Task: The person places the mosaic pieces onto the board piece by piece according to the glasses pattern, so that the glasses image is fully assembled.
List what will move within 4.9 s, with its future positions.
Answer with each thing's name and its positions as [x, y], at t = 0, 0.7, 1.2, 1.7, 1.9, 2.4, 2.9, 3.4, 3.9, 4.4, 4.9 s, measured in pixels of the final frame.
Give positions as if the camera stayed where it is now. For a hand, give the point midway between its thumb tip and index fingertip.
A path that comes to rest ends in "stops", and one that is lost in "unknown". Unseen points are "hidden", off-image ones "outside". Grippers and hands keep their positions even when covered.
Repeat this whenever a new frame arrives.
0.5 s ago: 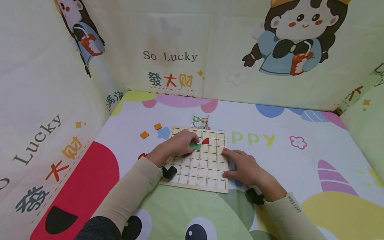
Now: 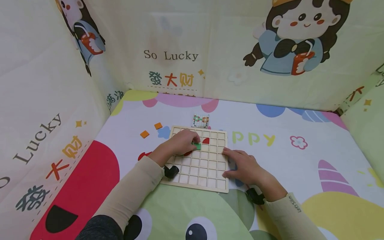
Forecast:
orange square tile: hidden hidden hidden [151, 157] [151, 157] [151, 157] [151, 157] [151, 157] [153, 155] [155, 151] [168, 148]
left hand: [198, 146] [197, 144] [189, 140] [168, 139] [161, 141] [151, 151] [149, 156] [150, 158] [150, 158] [152, 153] [165, 148]

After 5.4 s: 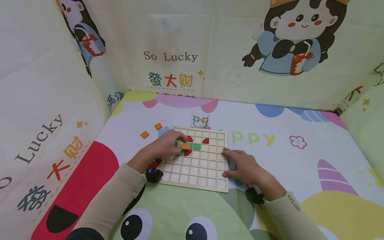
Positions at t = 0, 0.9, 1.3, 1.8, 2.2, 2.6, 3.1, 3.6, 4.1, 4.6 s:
orange square tile: [186, 145] [203, 148] stops
left hand: [182, 146] [201, 148] [203, 148] [204, 148] [204, 148] [198, 145] [181, 143] [161, 145] [150, 154] [149, 154]

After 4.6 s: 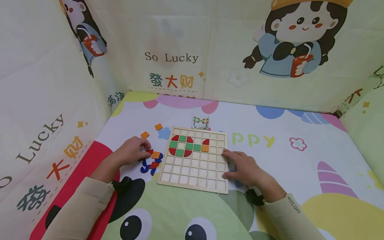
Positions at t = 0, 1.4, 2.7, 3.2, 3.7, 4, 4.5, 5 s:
red quarter-circle tile: [150, 152] [154, 146] [167, 145] [184, 149] [197, 153] [200, 155] stops
left hand: [149, 154] [154, 148] [169, 148] [187, 153] [200, 156] [204, 158] stops

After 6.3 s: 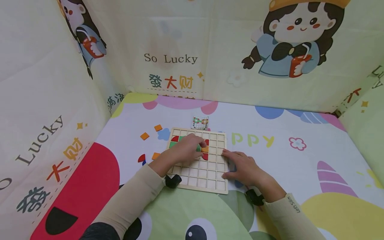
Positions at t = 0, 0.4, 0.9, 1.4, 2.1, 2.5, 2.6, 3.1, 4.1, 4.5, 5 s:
red quarter-circle tile: [142, 158] [142, 158] [142, 158] [142, 158] [142, 158] [145, 155] [145, 154] stops
orange square tile: [155, 156] [155, 156] [155, 156] [155, 156] [155, 156] [155, 156] [155, 156] [155, 156] [156, 156] [155, 154] [161, 146]
left hand: [204, 152] [194, 143] [171, 139] [154, 145] [143, 156] [144, 157] [144, 157] [149, 156] [154, 157] [153, 156] [159, 148]

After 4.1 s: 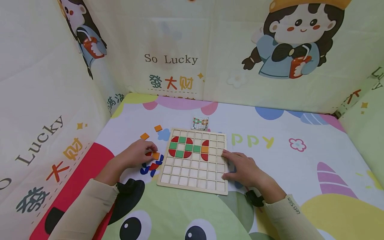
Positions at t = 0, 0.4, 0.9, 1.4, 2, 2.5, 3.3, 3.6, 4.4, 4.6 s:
orange square tile: [156, 156] [155, 154] [161, 147] [183, 144] [206, 143] [212, 143] stops
left hand: [154, 157] [153, 156] [159, 149] [183, 145] [205, 144] [212, 144] [213, 144] [213, 144] [178, 142] [165, 144]

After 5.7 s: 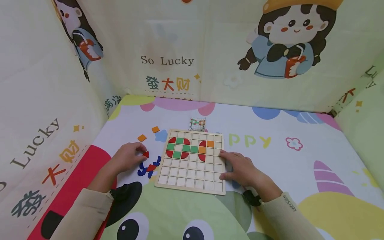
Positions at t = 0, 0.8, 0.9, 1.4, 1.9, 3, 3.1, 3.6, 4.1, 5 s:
red quarter-circle tile: [146, 154] [148, 152] [148, 152] [151, 149] [178, 138] [217, 142] stops
left hand: [145, 157] [148, 154] [147, 154] [149, 151] [176, 139] [216, 143] [218, 143] [219, 144] [217, 144] [208, 134]

